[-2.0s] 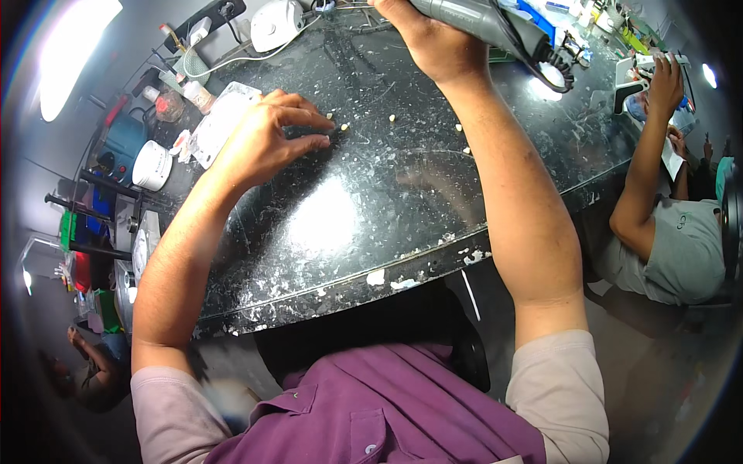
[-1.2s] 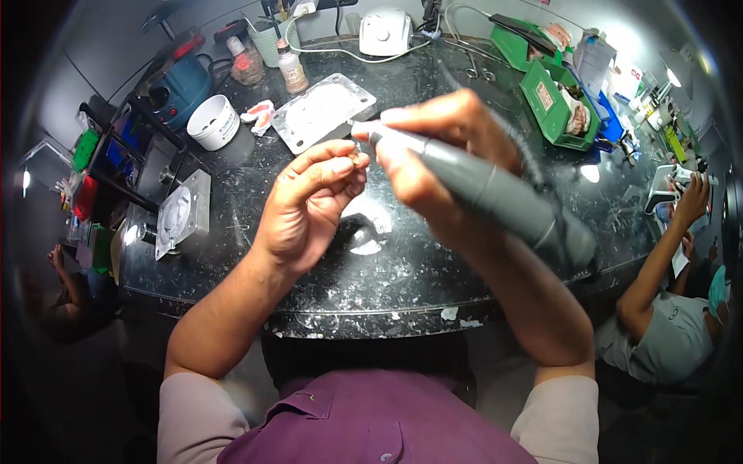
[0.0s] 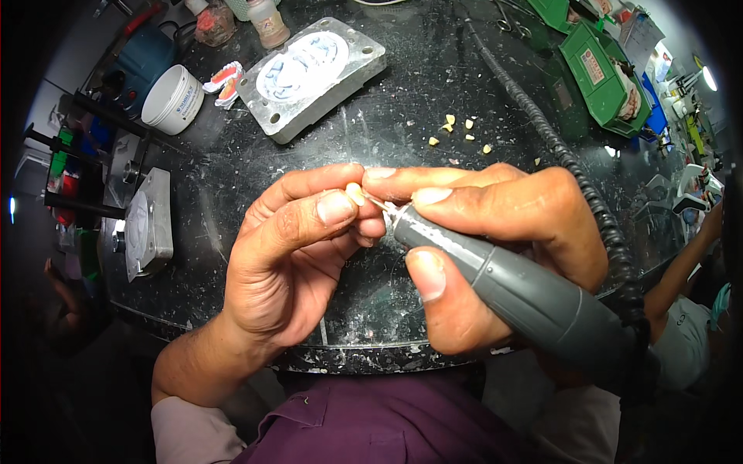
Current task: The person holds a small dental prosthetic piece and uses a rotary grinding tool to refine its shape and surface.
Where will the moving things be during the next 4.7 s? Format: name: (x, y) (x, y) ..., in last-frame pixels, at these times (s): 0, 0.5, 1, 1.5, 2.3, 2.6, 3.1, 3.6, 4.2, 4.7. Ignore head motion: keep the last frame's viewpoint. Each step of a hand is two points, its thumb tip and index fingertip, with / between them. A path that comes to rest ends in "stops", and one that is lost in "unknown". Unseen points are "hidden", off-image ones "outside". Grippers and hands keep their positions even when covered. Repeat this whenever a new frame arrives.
gray rotary grinding handpiece: (511, 288) (500, 285) (500, 282) (502, 272) (514, 259) (510, 267) (510, 267) (524, 247) (525, 250) (527, 254)
left hand: (319, 205)/(349, 157) (299, 211)/(337, 162) (318, 202)/(348, 161) (317, 202)/(340, 168) (325, 193)/(348, 166) (332, 192)/(355, 165) (331, 207)/(343, 178) (329, 201)/(344, 176) (329, 197)/(347, 170) (332, 193)/(347, 167)
right hand: (420, 256)/(460, 194) (407, 259)/(446, 197) (414, 245)/(453, 182) (402, 233)/(446, 174) (413, 221)/(437, 179) (410, 229)/(436, 188) (410, 230)/(431, 191) (432, 214)/(439, 182) (427, 217)/(437, 189) (431, 229)/(442, 184)

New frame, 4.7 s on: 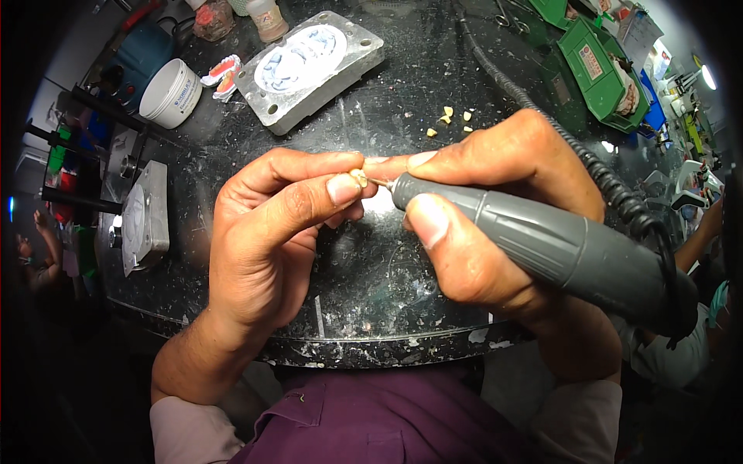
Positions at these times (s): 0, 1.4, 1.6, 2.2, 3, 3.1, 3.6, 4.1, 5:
gray rotary grinding handpiece: (528, 238) (523, 256) (519, 248) (530, 268) (537, 278) (522, 270) (548, 274) (545, 302) (537, 303)
small ivory prosthetic tooth: (358, 179) (354, 172) (351, 171) (351, 171) (349, 191) (353, 191) (356, 198) (358, 206) (351, 213)
left hand: (329, 181)/(345, 155) (305, 170)/(350, 146) (314, 169)/(351, 146) (322, 191)/(345, 143) (324, 217)/(339, 162) (334, 215)/(348, 162) (376, 208)/(395, 165) (327, 226)/(339, 181) (328, 236)/(334, 184)
right hand: (429, 213)/(441, 167) (412, 219)/(427, 162) (421, 208)/(441, 145) (431, 230)/(462, 173) (442, 277)/(483, 198) (436, 256)/(467, 180) (487, 260)/(502, 181) (437, 271)/(471, 205) (431, 276)/(467, 209)

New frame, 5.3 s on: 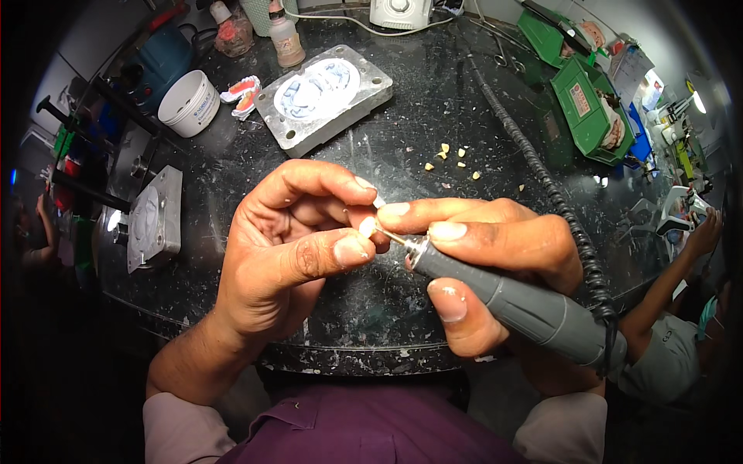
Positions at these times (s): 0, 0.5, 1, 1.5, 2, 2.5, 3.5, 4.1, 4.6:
gray rotary grinding handpiece: (511, 302) (512, 297) (513, 297) (518, 287) (513, 285) (514, 278) (523, 268) (514, 273) (520, 272)
small ivory prosthetic tooth: (367, 227) (365, 237) (364, 241) (364, 224) (365, 225) (366, 230) (363, 214) (361, 212) (361, 204)
left hand: (351, 246)/(352, 195) (346, 261)/(348, 214) (344, 261)/(349, 218) (339, 240)/(358, 198) (338, 236)/(356, 197) (344, 243)/(354, 204) (331, 223)/(356, 189) (330, 221)/(358, 187) (328, 205)/(359, 179)
right hand: (432, 286)/(461, 228) (433, 284)/(461, 228) (424, 291)/(448, 228) (436, 286)/(461, 220) (423, 275)/(447, 214) (422, 270)/(442, 214) (433, 256)/(448, 204) (428, 259)/(443, 201) (435, 250)/(451, 199)

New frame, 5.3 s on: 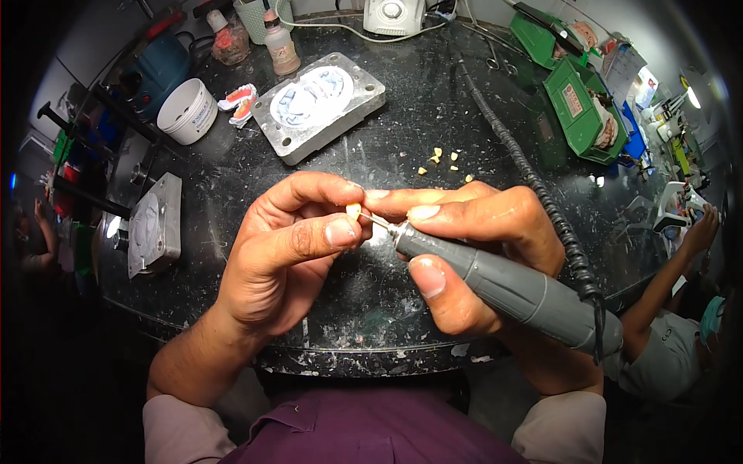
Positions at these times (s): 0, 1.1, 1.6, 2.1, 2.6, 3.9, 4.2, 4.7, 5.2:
gray rotary grinding handpiece: (502, 281) (498, 278) (497, 284) (486, 291) (599, 183) (602, 134) (603, 139) (507, 301) (494, 278)
small ivory prosthetic tooth: (353, 211) (358, 197) (354, 196) (358, 208) (354, 192) (490, 202) (490, 202) hidden hidden
left hand: (333, 226)/(348, 184) (337, 200)/(348, 171) (323, 201)/(351, 176) (324, 213)/(346, 188) (330, 194)/(361, 181) (456, 168)/(457, 155) (459, 175)/(460, 164) (371, 182)/(383, 155) (369, 201)/(386, 168)
right hand: (419, 254)/(434, 207) (415, 253)/(434, 206) (416, 252)/(435, 208) (404, 260)/(425, 215) (560, 127)/(544, 98) (566, 75)/(579, 82) (565, 75)/(575, 84) (421, 234)/(446, 205) (421, 241)/(444, 198)

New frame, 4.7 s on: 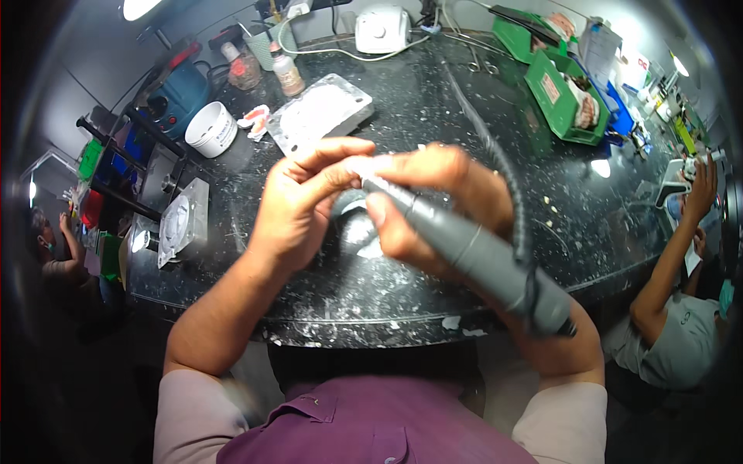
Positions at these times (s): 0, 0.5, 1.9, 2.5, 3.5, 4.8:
gray rotary grinding handpiece: (464, 246) (442, 220) (434, 226) (432, 226) (433, 224) (438, 224)
left hand: (353, 165)/(363, 146) (350, 177)/(363, 153) (326, 180)/(345, 161) (321, 183)/(342, 164) (327, 185)/(343, 165) (329, 186)/(344, 166)
right hand: (386, 195)/(393, 165) (390, 203)/(396, 162) (391, 210)/(400, 171) (384, 205)/(401, 171) stops

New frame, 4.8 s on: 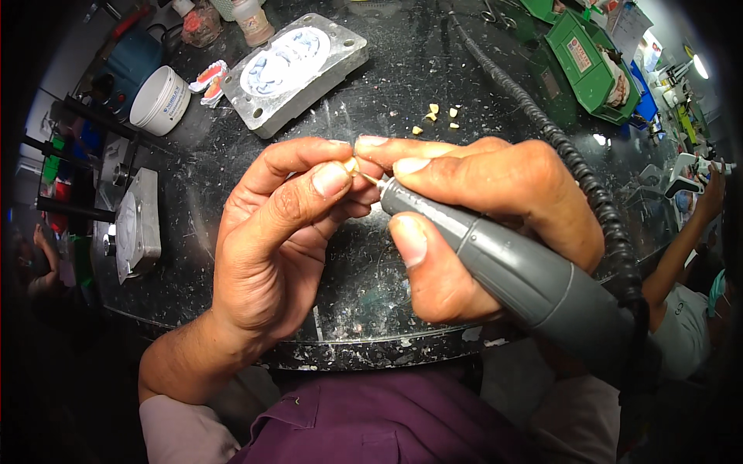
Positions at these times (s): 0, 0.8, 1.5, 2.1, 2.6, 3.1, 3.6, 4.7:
gray rotary grinding handpiece: (505, 267) (512, 285) (509, 272) (509, 276) (496, 278) (504, 273) (509, 275) (521, 275)
left hand: (309, 179)/(331, 144) (298, 177)/(329, 130) (307, 181)/(335, 142) (311, 177)/(340, 142) (309, 172)/(335, 135) (308, 169)/(339, 136) (313, 178)/(339, 146) (325, 192)/(327, 156)
right hand: (398, 221)/(415, 175) (425, 231)/(457, 178) (401, 222)/(447, 163) (395, 222)/(422, 170) (387, 237)/(385, 183) (396, 218)/(430, 153) (398, 223)/(433, 162) (406, 222)/(441, 174)

